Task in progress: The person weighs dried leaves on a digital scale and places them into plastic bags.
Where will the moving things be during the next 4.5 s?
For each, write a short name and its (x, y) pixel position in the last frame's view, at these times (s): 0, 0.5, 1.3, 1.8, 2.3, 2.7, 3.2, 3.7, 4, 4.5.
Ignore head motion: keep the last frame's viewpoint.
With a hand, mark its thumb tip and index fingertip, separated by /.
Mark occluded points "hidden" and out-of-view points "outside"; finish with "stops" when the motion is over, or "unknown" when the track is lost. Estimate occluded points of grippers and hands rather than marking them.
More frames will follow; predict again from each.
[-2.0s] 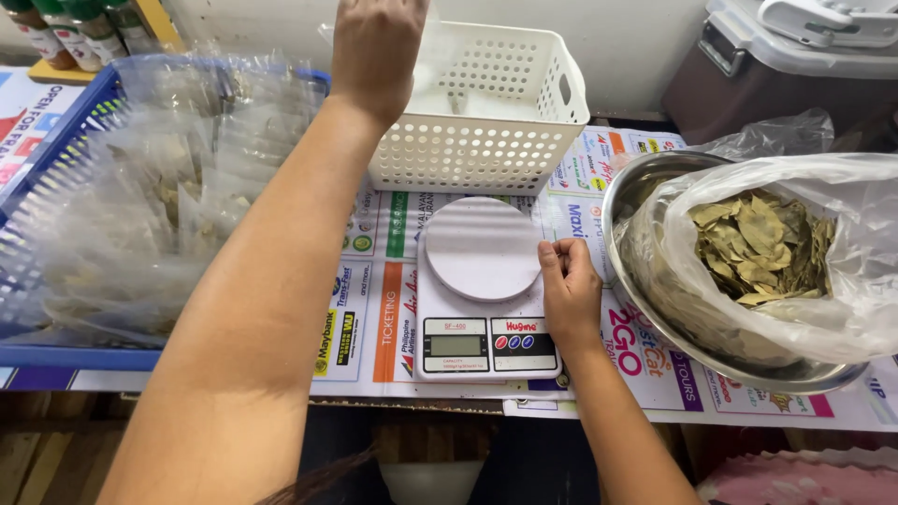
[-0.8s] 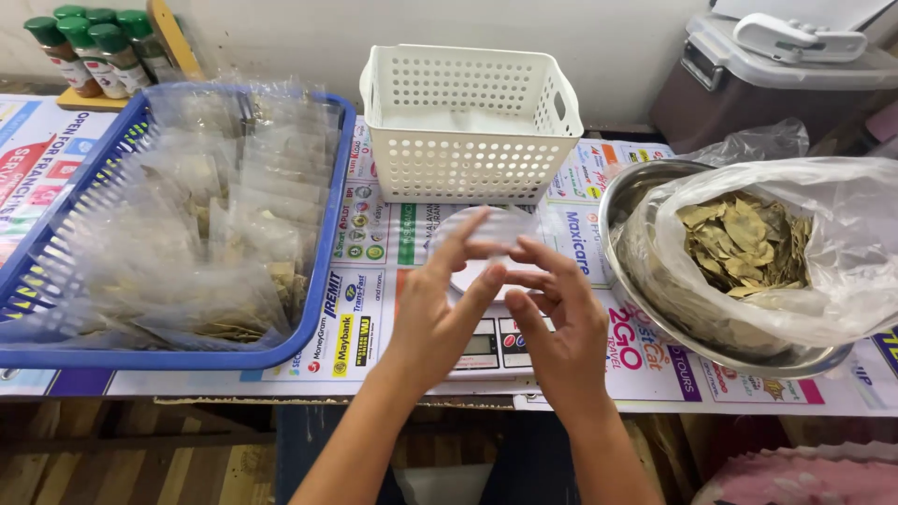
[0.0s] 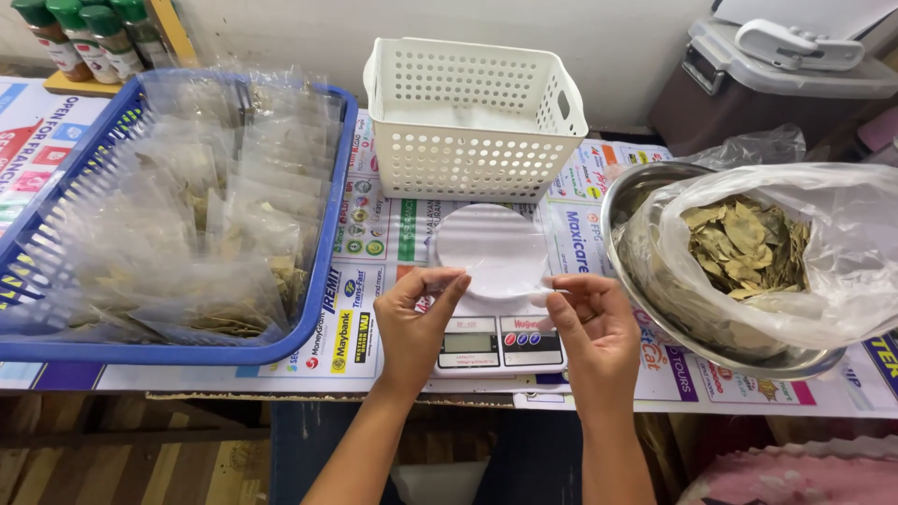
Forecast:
small clear plastic bag: (498, 261) (497, 265) (495, 271) (482, 274) (486, 274) (484, 276) (473, 276) (474, 277) (471, 267) (473, 259)
left hand: (466, 282)/(463, 273) (472, 285)/(464, 283) (492, 303)/(484, 213) (487, 304)/(464, 221) (501, 324)/(493, 253) (484, 289)/(485, 266) (475, 302)/(471, 252) (485, 309)/(465, 223) (480, 295)/(447, 219) (483, 292)/(440, 217)
right hand: (554, 297)/(561, 287) (542, 295)/(537, 280) (503, 334)/(479, 274) (490, 332)/(466, 269) (509, 320)/(488, 287) (508, 325)/(485, 288) (489, 307)/(480, 291) (501, 315)/(480, 265) (514, 316)/(482, 288) (703, 272)/(711, 241)

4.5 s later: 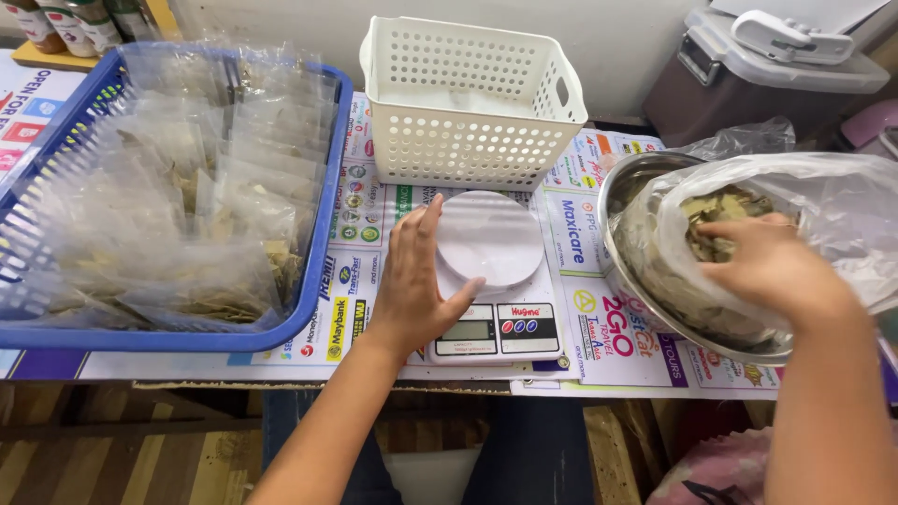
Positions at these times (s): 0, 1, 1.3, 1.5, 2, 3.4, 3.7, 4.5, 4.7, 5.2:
small clear plastic bag: (471, 245) (466, 247) (455, 244) (450, 241) (446, 241) (452, 243) (444, 239) (443, 238) (442, 239) (448, 244)
bunch of dried bay leaves: hidden (589, 212) (485, 228) (463, 224) (433, 243) (434, 247) (432, 247) hidden hidden hidden
bunch of dried bay leaves: hidden hidden hidden hidden hidden (602, 200) (480, 210) (436, 246) (435, 247) (440, 252)
bunch of dried bay leaves: hidden hidden hidden hidden hidden hidden hidden hidden (730, 249) (774, 205)
left hand: (480, 279)/(439, 202) (484, 282)/(428, 199) (485, 279)/(420, 194) (484, 275)/(413, 191) (484, 277)/(411, 193) (487, 278)/(413, 192) (482, 272)/(404, 187) (478, 269)/(390, 186) (479, 270)/(391, 187) (485, 278)/(404, 189)
right hand: (697, 260)/(705, 229) (601, 219)/(615, 204) (492, 233)/(500, 228) (477, 233)/(477, 223) (674, 181)/(679, 174) (617, 230)/(637, 208) (478, 223)/(487, 213) (707, 267)/(714, 255) (727, 243)/(737, 238) (793, 205)/(814, 196)

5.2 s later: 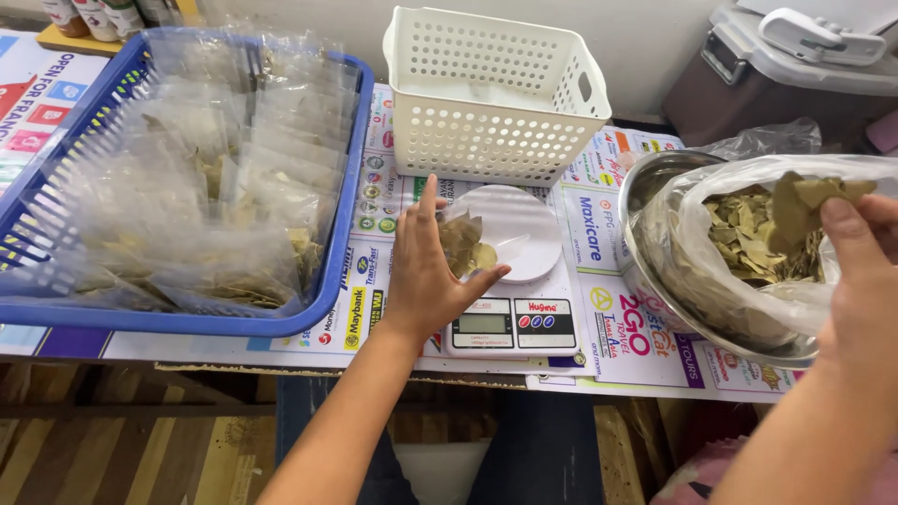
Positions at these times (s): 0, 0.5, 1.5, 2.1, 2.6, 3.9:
small clear plastic bag: (474, 236) (466, 232) (488, 246) (491, 246) (321, 72) (187, 39)
bunch of dried bay leaves: (808, 206) (471, 227) hidden hidden hidden hidden
left hand: (509, 271)/(433, 180) (507, 269)/(429, 179) (497, 265)/(476, 256) (493, 253)/(483, 249) (295, 107)/(291, 78) (146, 57)/(175, 52)
right hand: (829, 206)/(851, 198) (493, 223)/(497, 216) (507, 238)/(509, 222) (533, 242)/(525, 226) (618, 247)/(579, 253) (594, 249)/(568, 259)

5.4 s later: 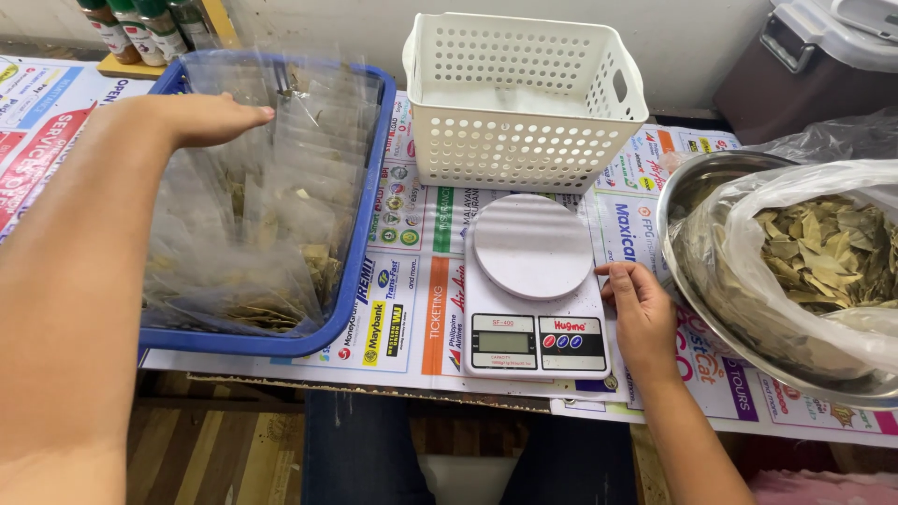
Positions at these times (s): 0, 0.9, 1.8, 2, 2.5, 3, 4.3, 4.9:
small clear plastic bag: hidden (481, 63) (559, 212) (554, 247) (546, 269) (535, 274) (523, 278) (511, 265)
left hand: (269, 103)/(239, 83) (437, 73)/(465, 87) (547, 194)/(551, 146) (542, 238)/(547, 176) (580, 332)/(545, 200) (544, 322)/(528, 218) (533, 315)/(499, 225) (518, 295)/(482, 224)
right hand: (618, 268)/(598, 277) (621, 269)/(604, 280) (608, 286)/(609, 264) (581, 270)/(580, 238) (571, 261)/(566, 249) (589, 295)/(567, 298) (534, 329)/(539, 255) (760, 269)/(776, 236)

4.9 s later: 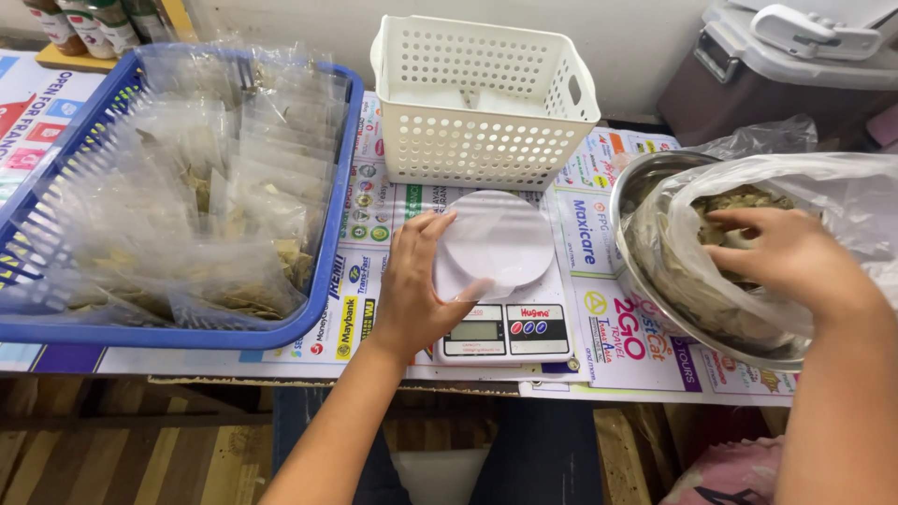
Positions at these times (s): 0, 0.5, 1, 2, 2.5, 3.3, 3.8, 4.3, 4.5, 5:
small clear plastic bag: (480, 252) (471, 245) (469, 246) (452, 238) (459, 240) stops
bunch of dried bay leaves: hidden (747, 218) (707, 190) (433, 259) (439, 262) (447, 271) stops
left hand: (487, 281)/(452, 214) (483, 275)/(444, 212) (489, 280)/(437, 205) (468, 261)/(406, 195) (473, 267)/(417, 198) (489, 284)/(436, 201) stops
right hand: (699, 253)/(712, 224) (742, 214)/(761, 204) (729, 187)/(751, 184) (536, 220)/(526, 214) (538, 289)/(534, 268) (508, 222)/(515, 214) (700, 235)/(720, 210) (697, 234)/(696, 216) (720, 217)/(733, 215) (725, 240)/(724, 217)

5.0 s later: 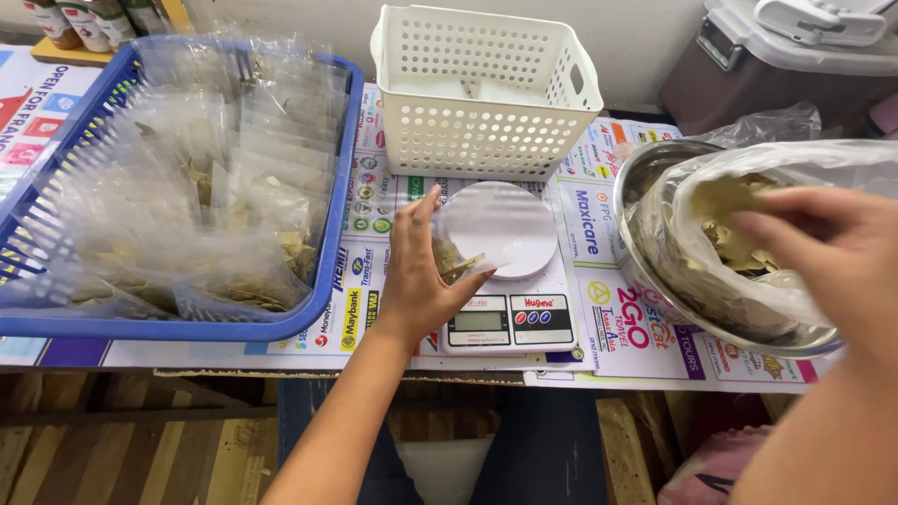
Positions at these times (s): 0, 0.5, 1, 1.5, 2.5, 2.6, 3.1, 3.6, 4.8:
small clear plastic bag: (466, 236) (465, 242) (475, 235) (433, 226) (456, 214) (464, 218) (468, 217) (478, 226) (472, 228)
bunch of dried bay leaves: (724, 198) (504, 234) (476, 252) (437, 222) (456, 220) (465, 227) (468, 225) (478, 237) hidden
bunch of dried bay leaves: hidden hidden hidden hidden hidden (728, 225) (725, 208) (837, 193) (467, 234)
left hand: (493, 271)/(438, 191) (500, 282)/(446, 190) (463, 261)/(439, 195) (444, 242)/(429, 238) (450, 245)/(431, 210) (456, 245)/(437, 216) (457, 247)/(448, 224) (453, 256)/(454, 231) (456, 258)/(450, 218)
right hand: (731, 226)/(730, 204) (520, 236)/(519, 234) (495, 216)/(483, 197) (671, 193)/(669, 169) (773, 228)/(778, 215) (737, 230)/(738, 218) (732, 215)/(740, 202) (840, 204)/(787, 203) (504, 217)/(504, 206)

